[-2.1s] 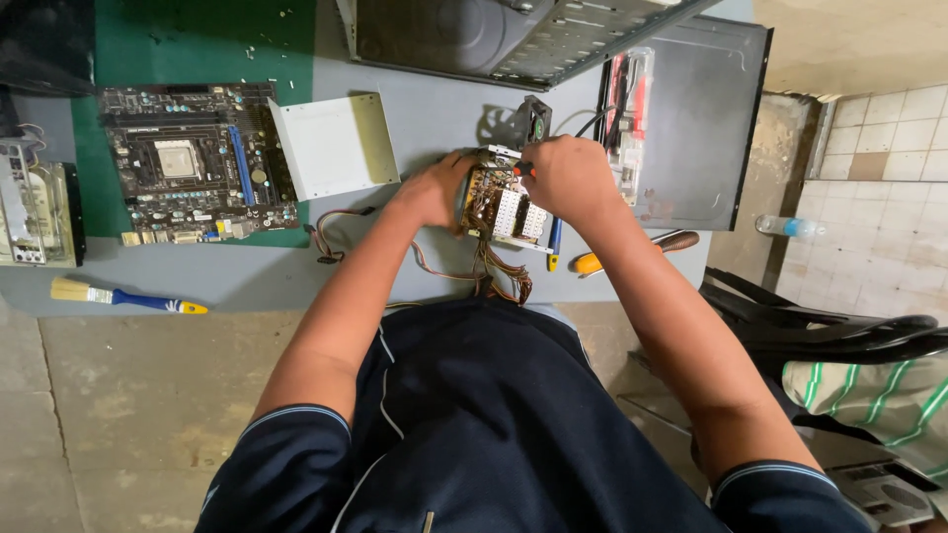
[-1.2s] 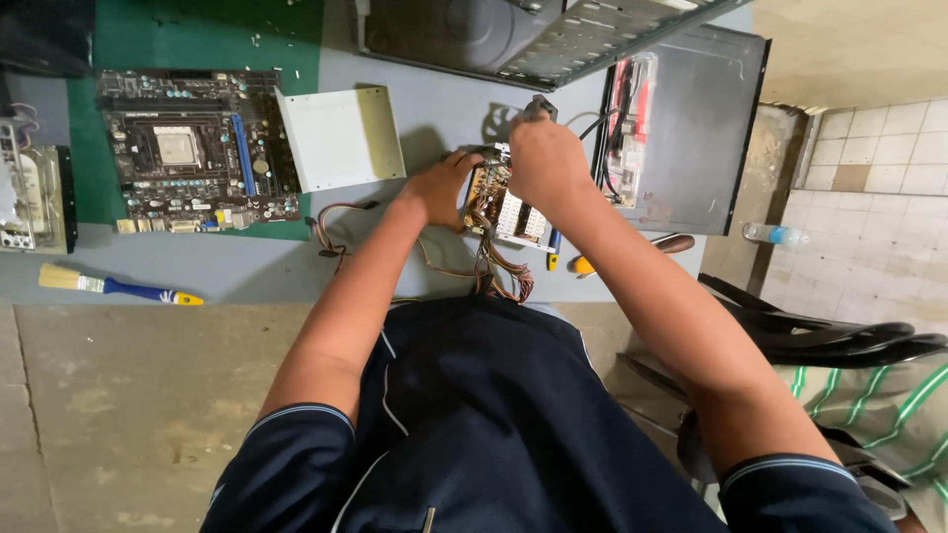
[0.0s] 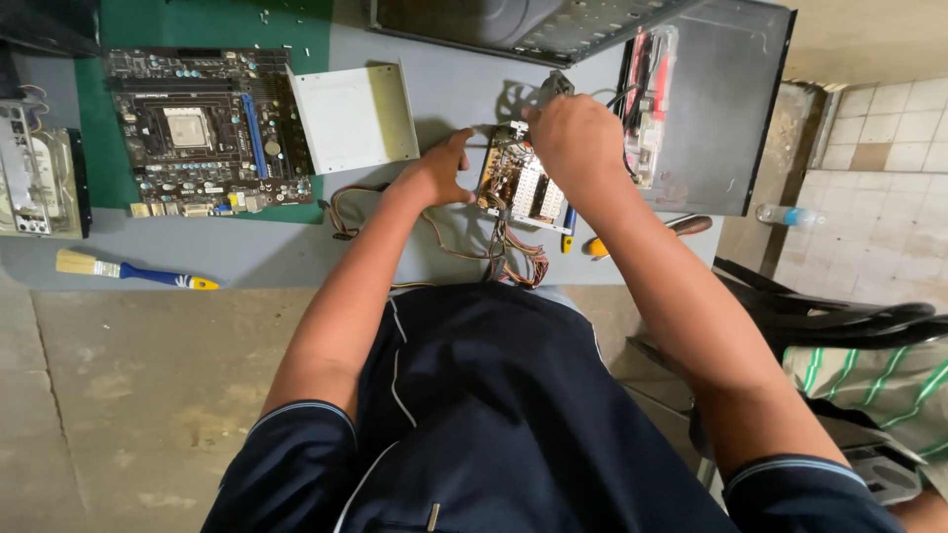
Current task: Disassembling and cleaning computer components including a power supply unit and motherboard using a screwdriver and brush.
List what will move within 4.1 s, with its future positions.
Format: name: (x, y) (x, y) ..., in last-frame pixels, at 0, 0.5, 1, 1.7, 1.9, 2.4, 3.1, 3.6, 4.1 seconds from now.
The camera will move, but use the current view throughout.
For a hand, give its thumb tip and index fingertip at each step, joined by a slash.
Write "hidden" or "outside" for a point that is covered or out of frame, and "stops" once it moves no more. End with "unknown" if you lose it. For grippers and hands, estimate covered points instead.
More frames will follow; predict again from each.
left hand: (474, 199)/(471, 129) (474, 205)/(479, 151) (469, 192)/(464, 154) (455, 190)/(455, 160) (462, 189)/(465, 163) (467, 183)/(471, 156) (441, 231)/(430, 208) (410, 248)/(405, 222) (411, 241)/(404, 215)
right hand: (525, 116)/(563, 134) (526, 118)/(560, 133) (510, 96)/(557, 139) (541, 144)/(545, 116) (535, 139)/(544, 135) (537, 142)/(541, 145) (524, 136)/(524, 143) (522, 149)/(526, 149) (533, 138)/(536, 137)

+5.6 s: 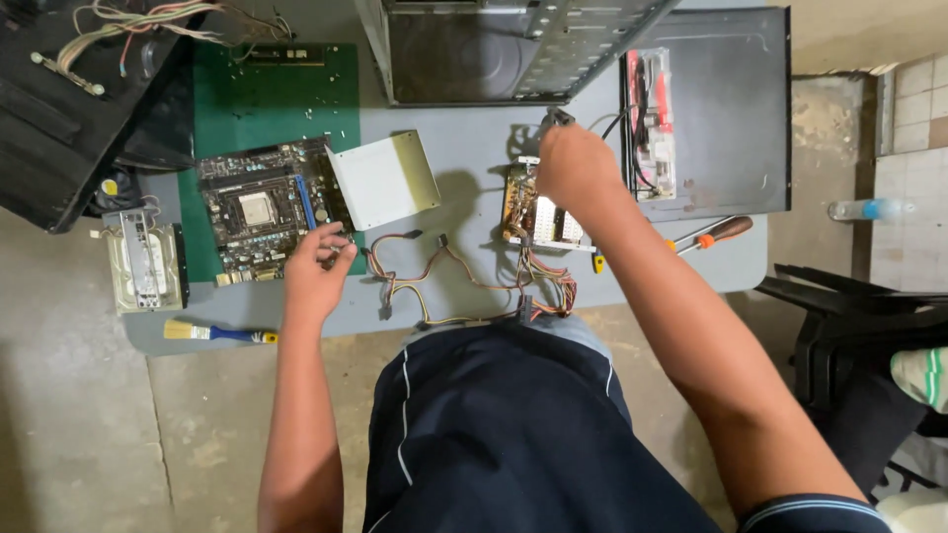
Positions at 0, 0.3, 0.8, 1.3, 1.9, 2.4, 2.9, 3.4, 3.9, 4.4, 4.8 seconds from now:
red and black screwdriver: hidden hidden hidden hidden (577, 176) (565, 176) (550, 179) hidden hidden hidden hidden
left hand: (350, 244)/(338, 225) (409, 228)/(399, 209) (535, 166)/(534, 152) (519, 165)/(527, 156) (514, 170)/(511, 180) (506, 177)/(507, 185) (489, 176)/(502, 182) (488, 181)/(503, 180) stops
right hand: (551, 162)/(558, 150) (560, 162)/(565, 156) (559, 157)/(564, 159) (551, 155)/(556, 159) (591, 182)/(592, 168) (566, 183)/(565, 168) (554, 180)/(559, 171) (548, 173)/(555, 164) (555, 171)/(554, 167) stops

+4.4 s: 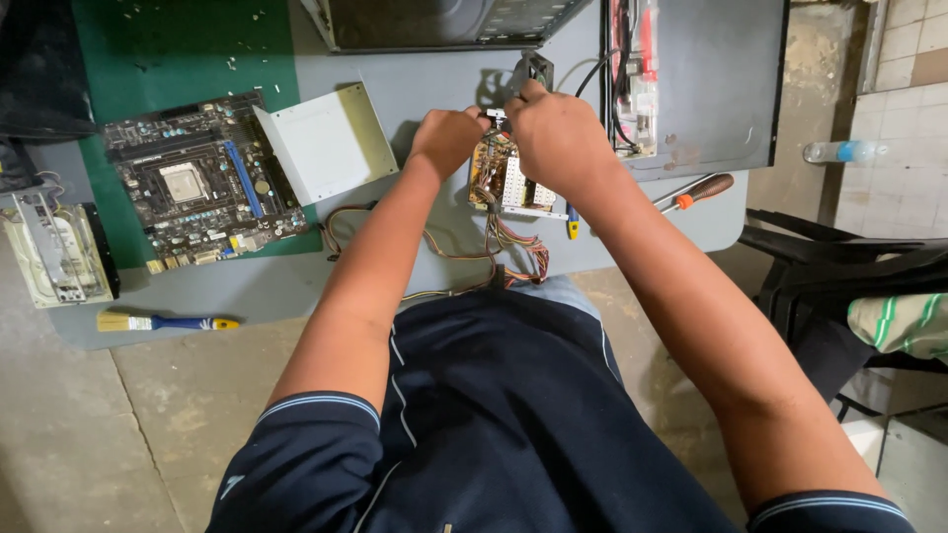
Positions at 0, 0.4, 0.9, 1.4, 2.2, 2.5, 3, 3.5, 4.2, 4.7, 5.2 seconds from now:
left hand: (453, 139)/(468, 136) (454, 140)/(471, 136) (454, 136)/(476, 139) (458, 134)/(469, 142) (459, 136)/(479, 137) (454, 132)/(477, 136) (450, 136)/(473, 140) (460, 136)/(462, 135) (470, 139)/(477, 142) stops
right hand: (537, 133)/(527, 127) (536, 129)/(525, 120) (513, 131)/(521, 101) (505, 128)/(525, 87) (513, 130)/(525, 152) (507, 128)/(522, 97) (496, 132)/(513, 91) (492, 135)/(501, 134) (507, 136)/(517, 134) (507, 144)/(522, 128) (514, 130)/(525, 153)

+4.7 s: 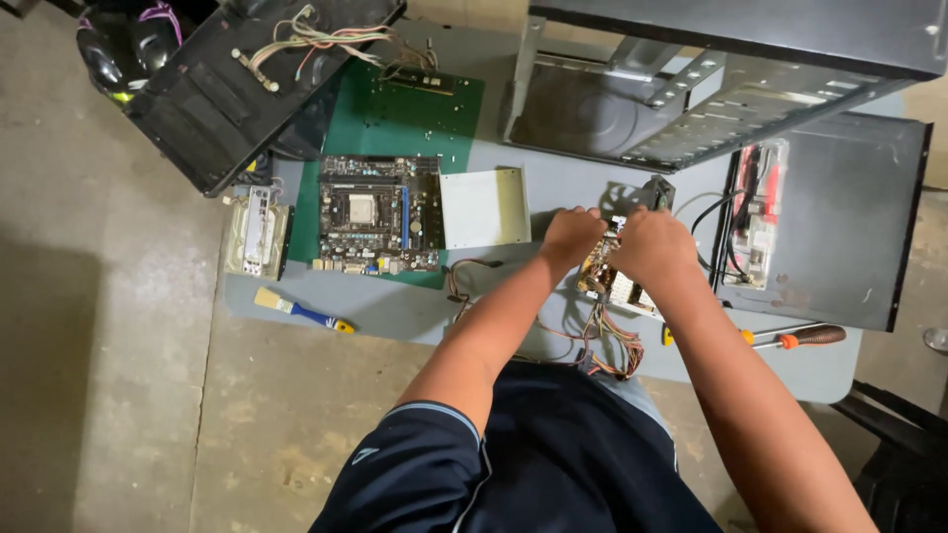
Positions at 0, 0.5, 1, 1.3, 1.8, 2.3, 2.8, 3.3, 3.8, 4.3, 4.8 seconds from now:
red and black screwdriver: hidden hidden hidden hidden hidden (654, 271) (717, 374) (716, 387) (641, 371) (702, 371) (717, 348)
left hand: (588, 232)/(591, 236) (591, 228)/(593, 234) (589, 240)/(592, 238) (536, 210)/(539, 198) (425, 143)/(420, 118) (427, 141)/(430, 138) (408, 142)/(413, 142) (396, 115)/(394, 105) (529, 274)/(531, 263) (599, 293)/(600, 293) (662, 265)/(664, 258)
right hand: (625, 240)/(641, 231) (636, 230)/(642, 251) (634, 232)/(647, 244) (626, 244)/(639, 243) (639, 232)/(657, 231) (638, 279)/(659, 270) (717, 413)/(708, 406) (725, 418)/(716, 406) (660, 399)/(662, 375) (720, 404)/(720, 380) (738, 374)/(728, 364)

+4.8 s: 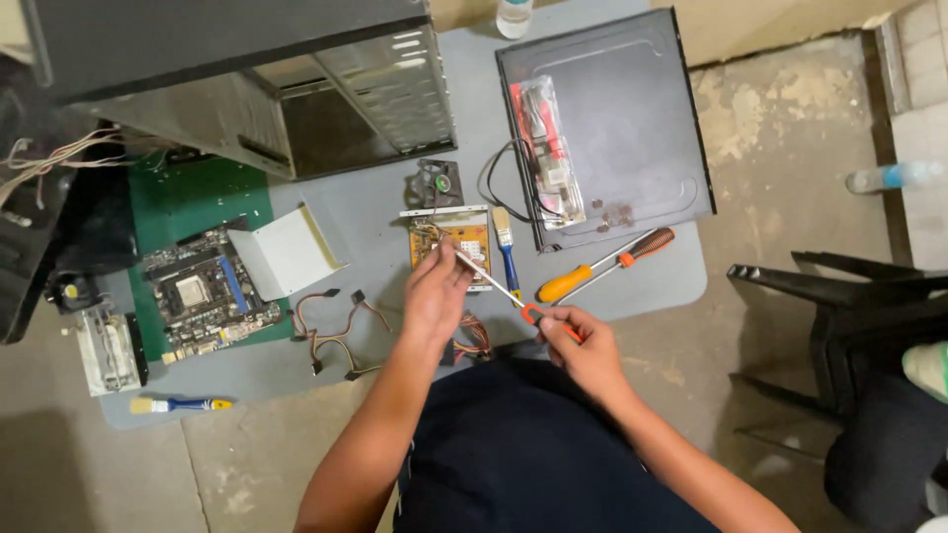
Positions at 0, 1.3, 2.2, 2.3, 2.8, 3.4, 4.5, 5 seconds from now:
red and black screwdriver: (521, 305) (546, 251) (529, 236) (527, 234) (526, 232) (522, 232) hidden hidden
left hand: (446, 248)/(454, 239) (482, 310)/(482, 224) (486, 302)/(484, 228) (486, 303)/(484, 228) (515, 284)/(485, 226) (516, 276)/(481, 222) (491, 230)/(486, 232) (476, 228)/(475, 232)
right hand: (545, 323)/(539, 315) (561, 268)/(562, 249) (547, 253)/(545, 236) (547, 251)/(545, 235) (544, 247)/(543, 230) (534, 245)/(535, 231) (490, 217)/(501, 204) (500, 211)/(500, 194)

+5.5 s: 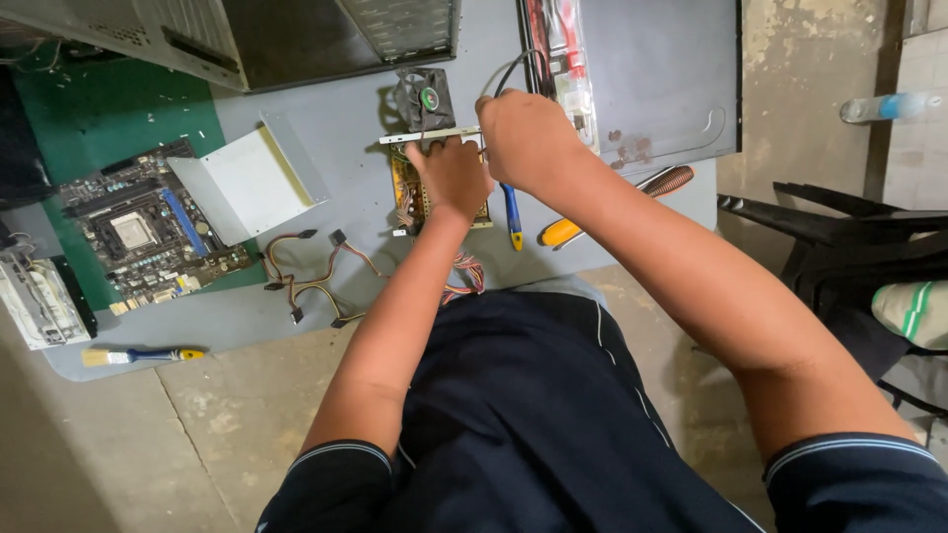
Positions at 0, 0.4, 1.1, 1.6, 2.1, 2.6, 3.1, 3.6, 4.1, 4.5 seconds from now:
left hand: (480, 158)/(471, 170) (478, 162)/(472, 166) (465, 160)/(467, 152) (474, 157)/(462, 140) (482, 152)/(467, 141) (478, 146)/(474, 145) (481, 143)/(471, 141) (469, 145)/(468, 151) (469, 145)/(472, 145) (475, 146)/(472, 157)
right hand: (514, 151)/(503, 136) (509, 151)/(500, 133) (484, 138)/(498, 139) (501, 133)/(490, 125) (499, 129)/(504, 141) (449, 136)/(479, 106) (480, 123)/(491, 118) (476, 142)/(480, 125) (492, 146)/(481, 124) (486, 140)/(493, 125)

